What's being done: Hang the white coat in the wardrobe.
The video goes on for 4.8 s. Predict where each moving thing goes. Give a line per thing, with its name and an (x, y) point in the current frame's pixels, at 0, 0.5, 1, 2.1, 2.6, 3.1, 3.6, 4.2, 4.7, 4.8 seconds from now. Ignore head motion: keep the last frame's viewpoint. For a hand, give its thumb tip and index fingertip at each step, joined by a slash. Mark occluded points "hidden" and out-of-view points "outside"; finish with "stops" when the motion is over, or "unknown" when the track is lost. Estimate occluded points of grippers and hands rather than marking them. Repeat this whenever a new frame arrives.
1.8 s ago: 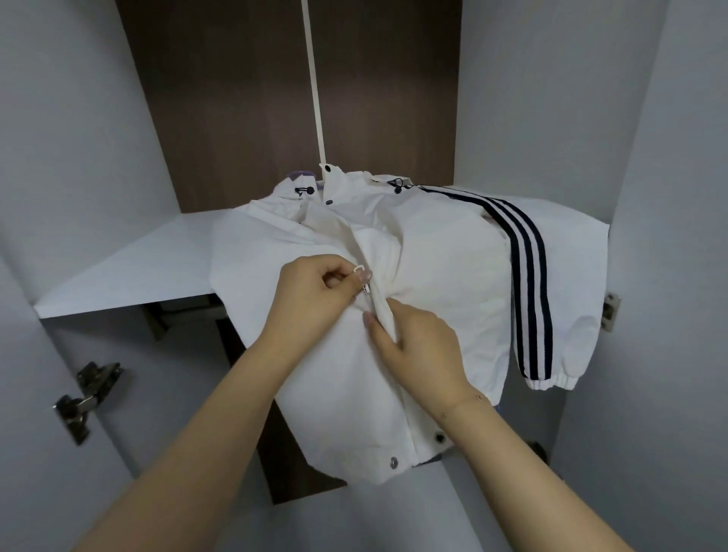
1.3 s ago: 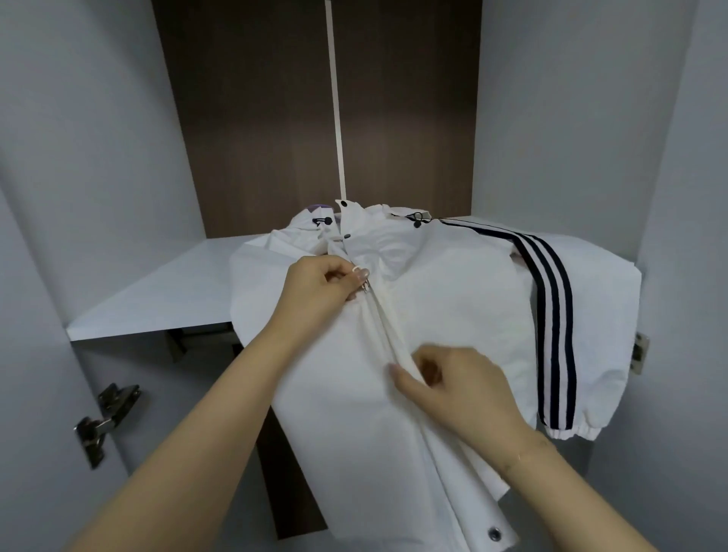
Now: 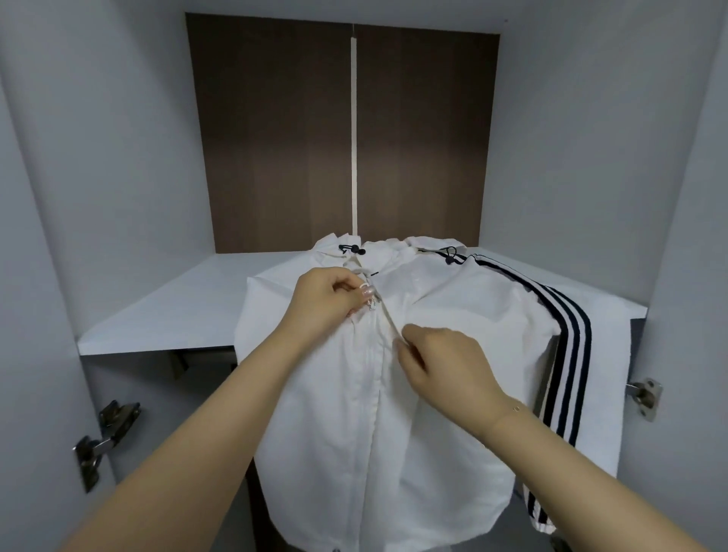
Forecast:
white coat with black-striped sleeves: (392, 381) (406, 387) (401, 387) (407, 392) (409, 394) (420, 406) (409, 399) (404, 394) (395, 399) (395, 401)
purple hanger: hidden hidden (386, 282) (386, 282) hidden hidden hidden hidden (380, 261) (380, 263)
left hand: (369, 291)/(367, 297) (385, 303)/(382, 313) (385, 305)/(382, 315) (388, 303)/(386, 313) (384, 291)/(381, 298) (383, 261)/(380, 268) (375, 248)/(372, 256) (386, 223)/(386, 232) (369, 283)/(348, 252) (369, 283)/(348, 270)
right hand: (398, 338)/(421, 357) (405, 292)/(421, 273) (428, 264)/(426, 270) (380, 328)/(426, 347) (373, 325)/(420, 344) (385, 363)/(430, 377) (394, 351)/(425, 360) (404, 314)/(431, 332) (407, 313)/(432, 335) (410, 325)/(417, 337)

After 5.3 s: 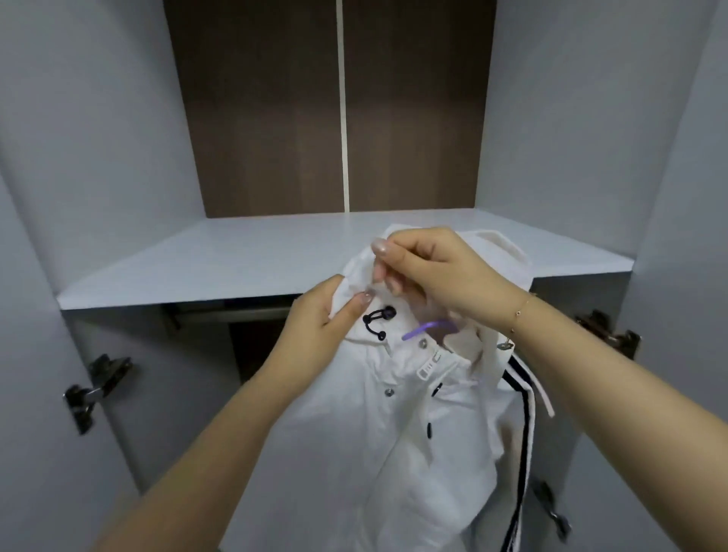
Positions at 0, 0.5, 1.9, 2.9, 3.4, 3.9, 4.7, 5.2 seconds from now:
white coat with black-striped sleeves: (392, 421) outside outside outside outside outside outside outside
purple hanger: (432, 329) (397, 548) outside (440, 538) (424, 548) (412, 492) (594, 503) (542, 427)
blue wire hanger: hidden (414, 403) (414, 403) (414, 403) (414, 403) (414, 403) (454, 362) (466, 367)
pink plastic hanger: hidden (478, 364) (478, 364) (478, 364) (478, 364) (478, 364) (494, 355) (489, 346)
left hand: (367, 293)/(364, 310) (359, 506)/(365, 500) (372, 537)/outside outside outside/(389, 542) (378, 525)/(370, 533) (512, 385)/(464, 382) (467, 364)/(477, 377)
right hand: (373, 240)/(374, 275) (423, 520)/(410, 517) (399, 501)/(434, 519) (420, 441)/(432, 488) (474, 502)/(471, 504) (456, 535)/(455, 545) outside (573, 475)/(581, 492)

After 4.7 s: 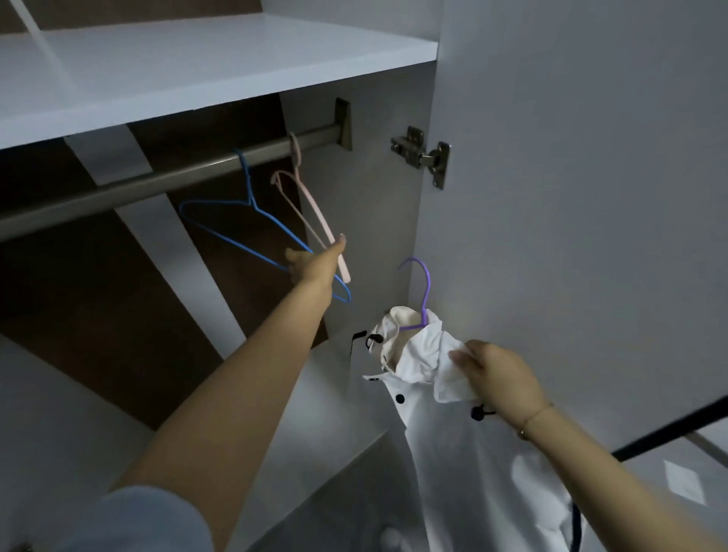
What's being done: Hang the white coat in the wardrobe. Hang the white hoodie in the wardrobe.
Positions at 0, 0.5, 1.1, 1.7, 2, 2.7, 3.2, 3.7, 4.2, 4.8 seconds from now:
white coat with black-striped sleeves: (466, 444) (411, 396) (337, 295) (331, 288) (331, 288) (331, 288) hidden hidden hidden hidden
purple hanger: (423, 321) (376, 270) (306, 163) (308, 175) (308, 175) hidden hidden hidden hidden hidden
blue wire hanger: (264, 233) (280, 239) (215, 262) (230, 251) (230, 251) (230, 251) hidden hidden hidden hidden
pink plastic hanger: (312, 211) (302, 202) (244, 219) (256, 235) (256, 235) (256, 235) hidden hidden hidden hidden
left hand: (344, 237)/(299, 251) (293, 230)/(309, 241) (242, 259)/(259, 268) (271, 312)/(235, 301) (305, 385)/(282, 339) outside unknown
right hand: (453, 350)/(475, 370) (407, 302)/(415, 313) (330, 204)/(336, 212) (341, 302)/(348, 263) (361, 382)/(375, 334) outside unknown

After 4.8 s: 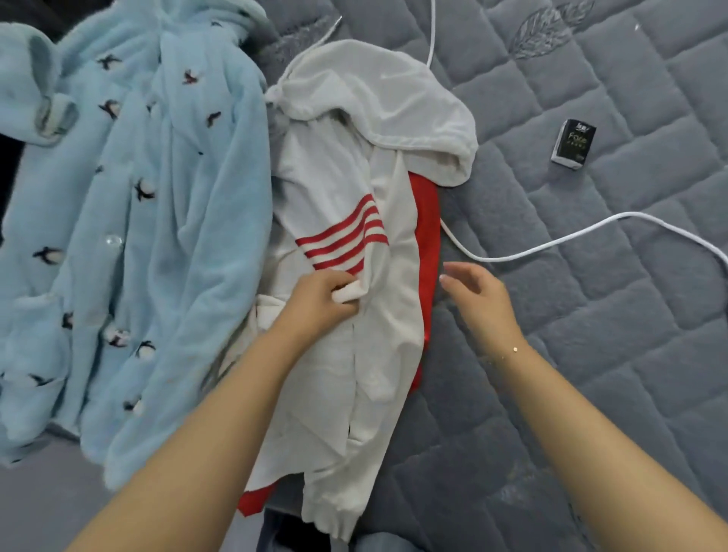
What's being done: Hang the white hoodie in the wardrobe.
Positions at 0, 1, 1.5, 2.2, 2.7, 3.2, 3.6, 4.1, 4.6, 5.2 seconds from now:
white hoodie with red stripes: (347, 285) (391, 329) (414, 331) (424, 339) outside hidden hidden hidden hidden hidden
left hand: (351, 304)/(359, 297) (401, 271)/(387, 224) (440, 363)/(439, 384) (367, 334)/(350, 342) (373, 436)/(375, 408) outside unknown
right hand: (439, 277)/(441, 264) (476, 403)/(474, 385) (452, 292)/(456, 311) (557, 315)/(506, 312) (648, 464)/(567, 421) unknown

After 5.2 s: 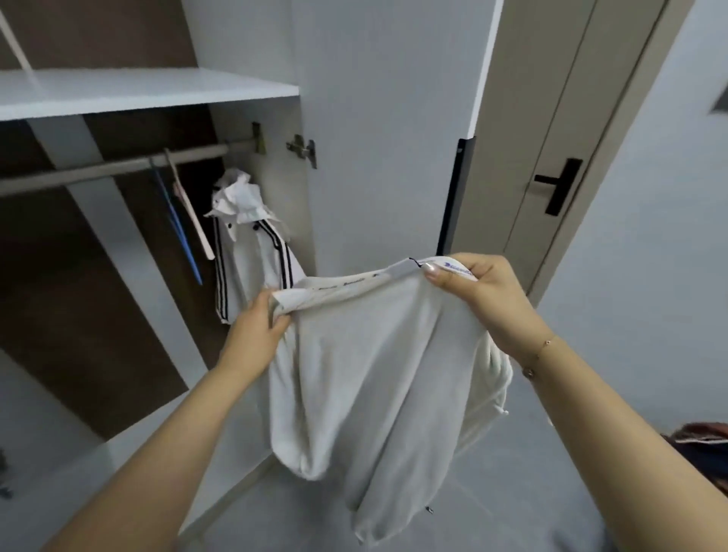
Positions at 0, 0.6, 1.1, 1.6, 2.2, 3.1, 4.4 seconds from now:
pink plastic hanger: (189, 211) (189, 211) (189, 211) (191, 211) (213, 210) (254, 307) (212, 323)
white hoodie with red stripes: (381, 381) (276, 293) (188, 321) (113, 301) (117, 320) (163, 359) (179, 385)
left hand: (285, 315)/(280, 301) (211, 269)/(184, 294) (68, 258)/(83, 267) (89, 232)/(103, 230) (103, 255)/(97, 266) (103, 266)/(105, 286) (83, 311)/(85, 292)
right hand: (426, 265)/(416, 272) (297, 207)/(300, 222) (207, 249)/(214, 264) (173, 193)/(180, 202) (200, 184)/(214, 207) (234, 285)/(267, 290) (184, 289)/(218, 309)

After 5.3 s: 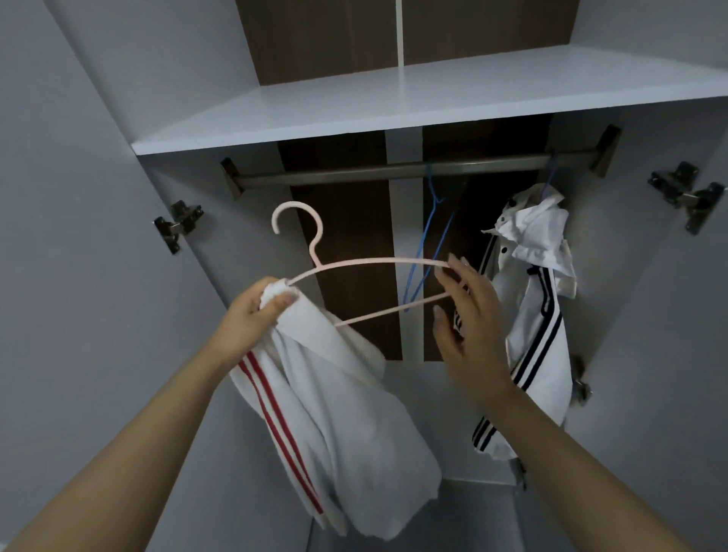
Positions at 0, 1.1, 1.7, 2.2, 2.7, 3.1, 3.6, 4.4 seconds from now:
pink plastic hanger: (347, 285) (258, 272) (302, 367) (341, 271) outside outside (408, 66) (382, 11)
white hoodie with red stripes: (341, 415) (279, 424) (327, 446) (343, 373) (313, 42) outside (409, 107) (395, 138)
left hand: (294, 290)/(294, 299) (210, 293)/(238, 303) (248, 356)/(220, 374) (271, 252)/(279, 255) outside outside (396, 52)/(389, 51) (370, 36)/outside
right hand: (436, 307)/(438, 268) (345, 415)/(357, 428) (396, 300)/(412, 318) (400, 173)/(402, 194) outside outside (413, 31)/(409, 33) (426, 23)/outside

